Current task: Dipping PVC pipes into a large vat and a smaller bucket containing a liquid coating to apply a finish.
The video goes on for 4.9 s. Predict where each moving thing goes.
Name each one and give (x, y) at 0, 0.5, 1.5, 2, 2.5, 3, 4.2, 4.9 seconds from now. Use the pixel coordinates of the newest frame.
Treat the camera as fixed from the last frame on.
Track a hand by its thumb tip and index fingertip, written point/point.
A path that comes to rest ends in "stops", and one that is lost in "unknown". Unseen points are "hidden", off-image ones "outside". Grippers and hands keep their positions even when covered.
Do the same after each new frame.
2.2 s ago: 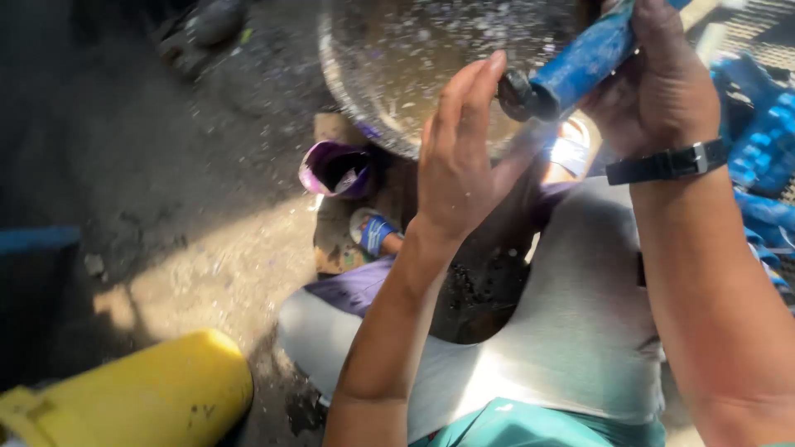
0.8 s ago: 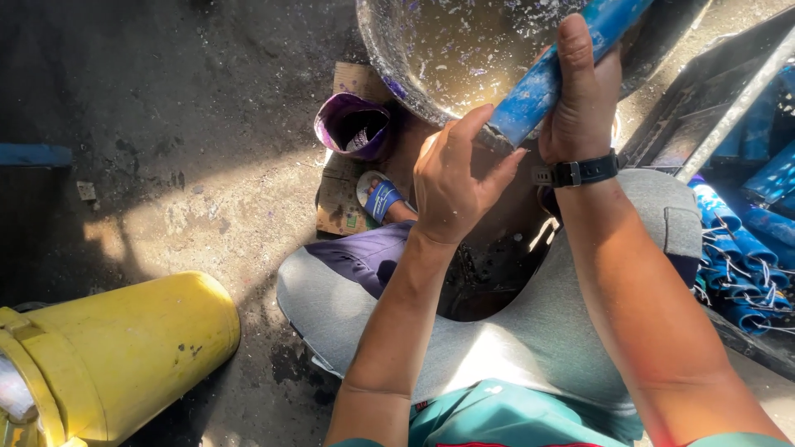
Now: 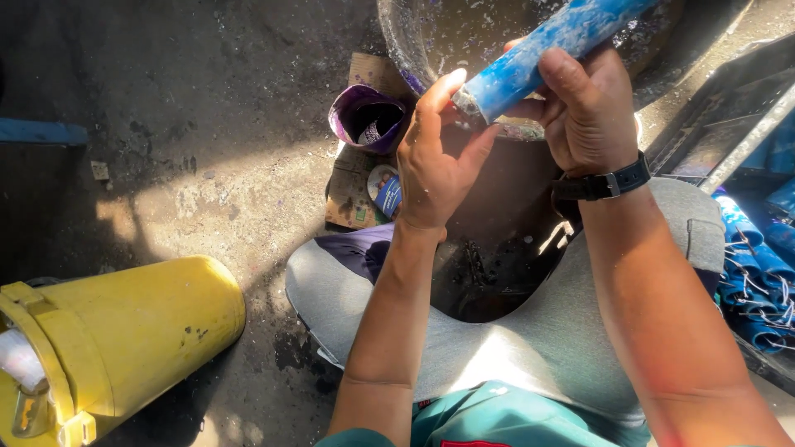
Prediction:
blue PVC pipe with white string and end cap: (559, 45) (562, 45) (597, 35) (526, 79) (524, 86) (524, 93) (445, 170) (480, 140)
left hand: (499, 125)/(454, 80) (495, 131)/(458, 88) (493, 149)/(426, 76) (549, 181)/(495, 146) (530, 151)/(522, 157) (521, 159)/(510, 158) (430, 184)/(418, 156) (467, 153)/(455, 125)
right hand: (546, 55)/(538, 33) (543, 58)/(532, 47) (518, 65)/(558, 48) (490, 80)/(518, 44) (481, 85)/(511, 54) (489, 89)/(509, 61) unknown

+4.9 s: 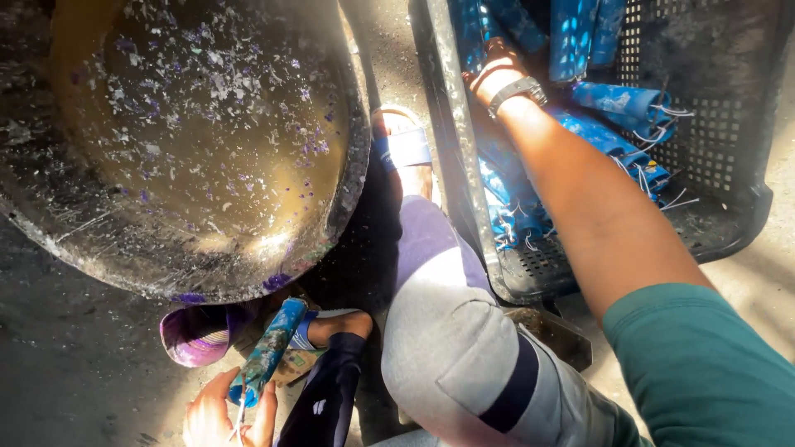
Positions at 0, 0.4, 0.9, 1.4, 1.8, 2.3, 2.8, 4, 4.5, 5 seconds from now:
blue PVC pipe with white string and end cap: (270, 349) (264, 343) (267, 337) (273, 330) (272, 326) (271, 335) (276, 325) (297, 338) (297, 341) (295, 361)
blue PVC pipe: (472, 35) (499, 55) (595, 45) stops
blue PVC pipe: hidden hidden hidden (469, 49) (468, 49) (611, 41) hidden (626, 37) (626, 37) hidden
blue PVC pipe: hidden hidden hidden hidden hidden hidden hidden (479, 27) (502, 41) (614, 33)
left hand: (267, 383)/(233, 371) (263, 376)/(234, 362) (263, 370)/(235, 355) (270, 363)/(237, 346) (266, 359)/(237, 343) (264, 367)/(235, 351) (270, 362)/(241, 344) (294, 380)/(266, 352) (294, 381)/(265, 360) (292, 398)/(261, 378)
right hand: (463, 74)/(488, 44) (495, 66)/(513, 49) (592, 33)/(612, 18) (477, 69)/(491, 59) (458, 77)/(464, 62) (599, 35)/(619, 19) unknown

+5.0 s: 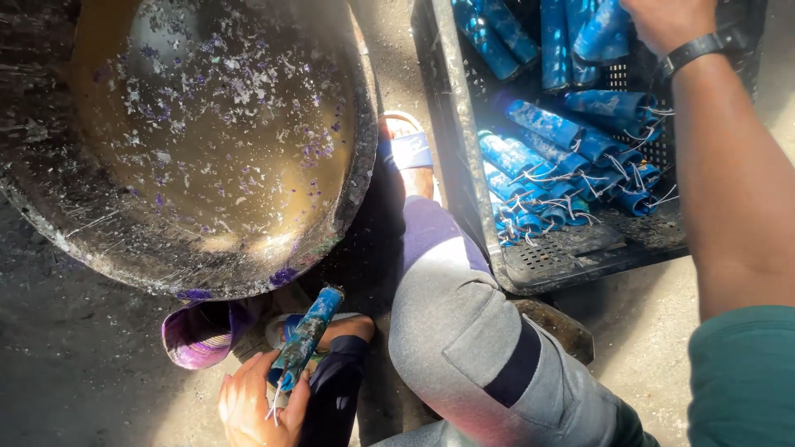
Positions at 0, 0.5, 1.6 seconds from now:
blue PVC pipe: (605, 30) (601, 55) (578, 60)
right hand: (619, 2)/outside (587, 31)/(619, 20) (582, 38)/(620, 24)

